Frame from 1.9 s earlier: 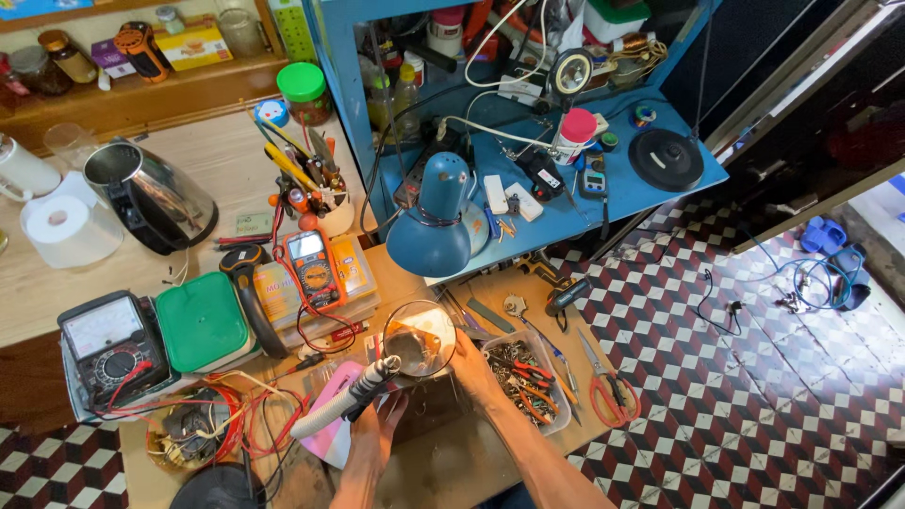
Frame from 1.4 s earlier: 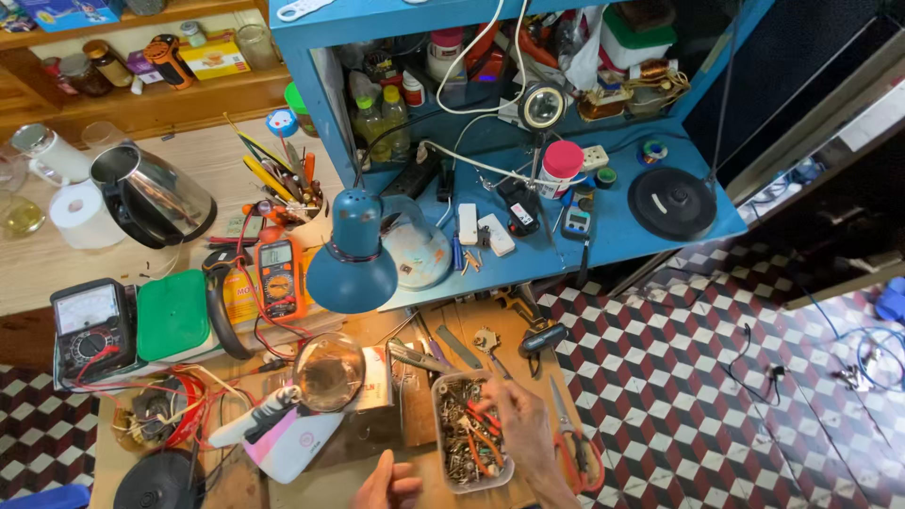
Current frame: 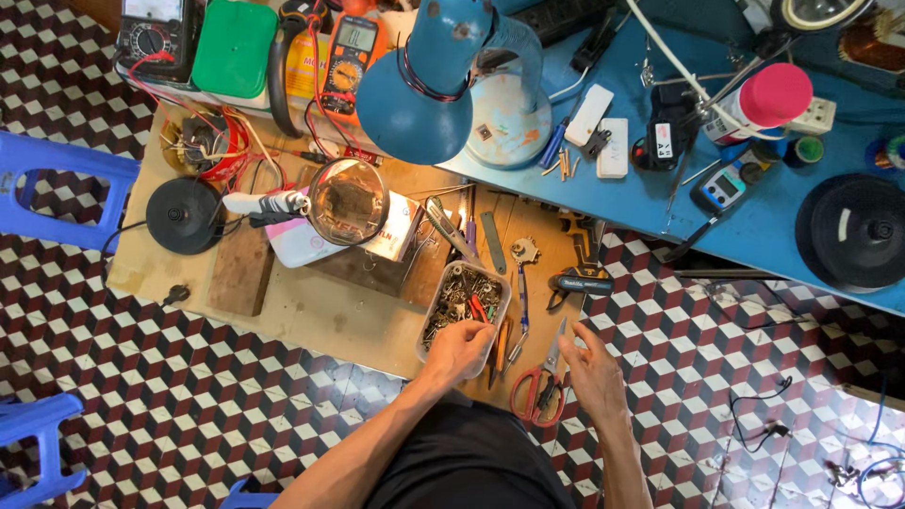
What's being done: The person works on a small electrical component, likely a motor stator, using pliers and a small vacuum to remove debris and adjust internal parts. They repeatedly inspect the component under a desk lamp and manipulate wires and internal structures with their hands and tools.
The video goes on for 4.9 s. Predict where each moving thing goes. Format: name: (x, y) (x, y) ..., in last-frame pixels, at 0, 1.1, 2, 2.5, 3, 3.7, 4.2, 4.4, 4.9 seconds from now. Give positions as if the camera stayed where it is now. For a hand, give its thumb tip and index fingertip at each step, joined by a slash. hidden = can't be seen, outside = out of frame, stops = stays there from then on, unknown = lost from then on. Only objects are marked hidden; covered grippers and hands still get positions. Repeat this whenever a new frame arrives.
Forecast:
clear plastic tub of screws: (464, 311) (461, 317) (471, 306) (467, 325) (467, 322) (515, 347) stops
left hand: (487, 330)/(489, 330) (411, 336)/(418, 320) (456, 319)/(450, 306) (430, 338)/(424, 320) (415, 308)/(417, 313) (498, 326)/(494, 314) (605, 340)/(601, 328) (651, 308)/(642, 298) (717, 245)/(700, 202)
right hand: (563, 339)/(578, 321) (500, 353)/(502, 357) (497, 334)/(500, 326) (486, 332)/(499, 336) (490, 345)/(498, 358) (550, 377)/(561, 365) (692, 342)/(683, 334) (748, 286)/(752, 271) (706, 229)/(714, 185)

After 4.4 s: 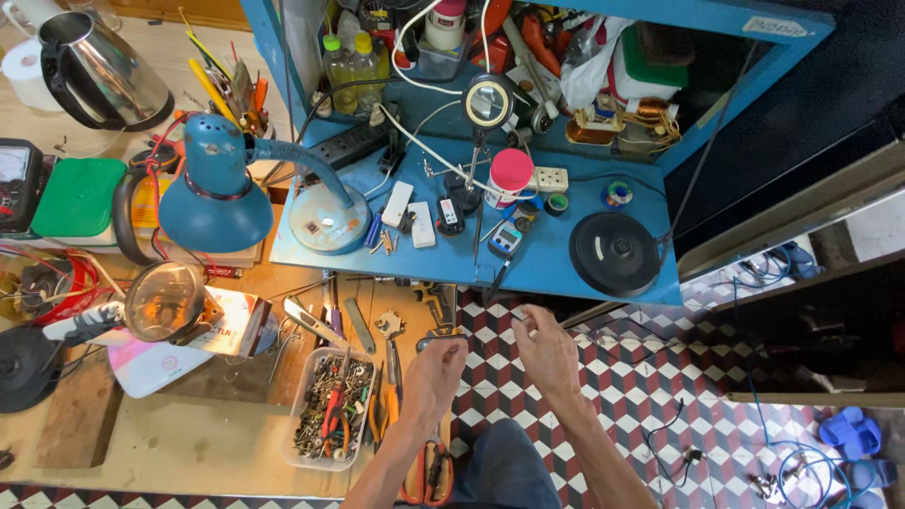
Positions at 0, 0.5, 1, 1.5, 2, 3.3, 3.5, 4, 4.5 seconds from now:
black power strip: (344, 146) (344, 146) (344, 146) (344, 146) (344, 146) (344, 146) (344, 146) (350, 184) (337, 169)
left hand: (462, 354)/(459, 348) (498, 293)/(478, 264) (488, 252)/(457, 235) (518, 244)/(486, 223) (452, 302)/(441, 298) (420, 291)/(379, 289) (416, 287)/(376, 286) (412, 289)/(379, 291) (412, 293)/(380, 295)
right hand: (519, 320)/(524, 308) (495, 283)/(493, 250) (506, 216)/(509, 197) (494, 194)/(490, 183) (403, 164)/(392, 145) (396, 174)/(387, 161) (410, 184)/(379, 162) (407, 195)/(372, 171) (384, 173)/(366, 153)

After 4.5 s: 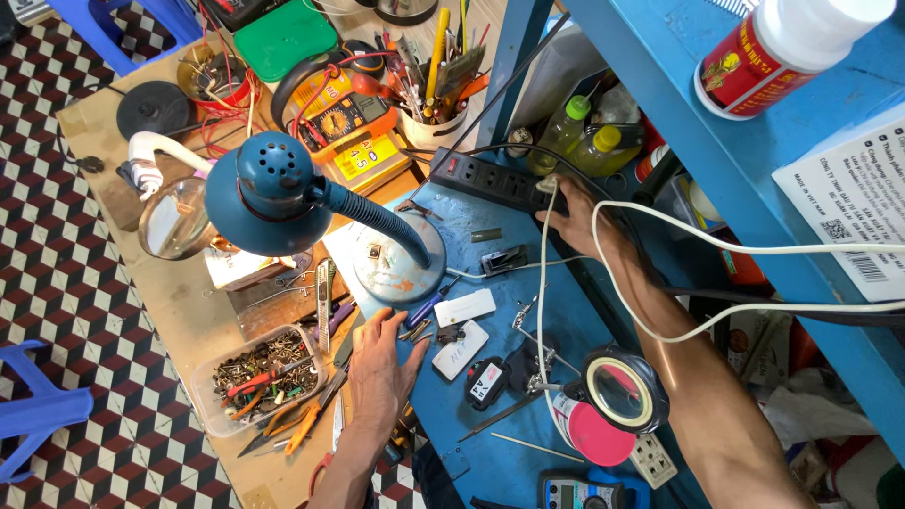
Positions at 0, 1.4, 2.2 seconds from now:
black power strip: (495, 181) (498, 127) (498, 127)
left hand: (425, 344)/(402, 314) (419, 454)/(437, 446) (339, 466)/(351, 468)
right hand: (539, 215)/(549, 180) (437, 468)/(444, 451) (344, 496)/(356, 468)

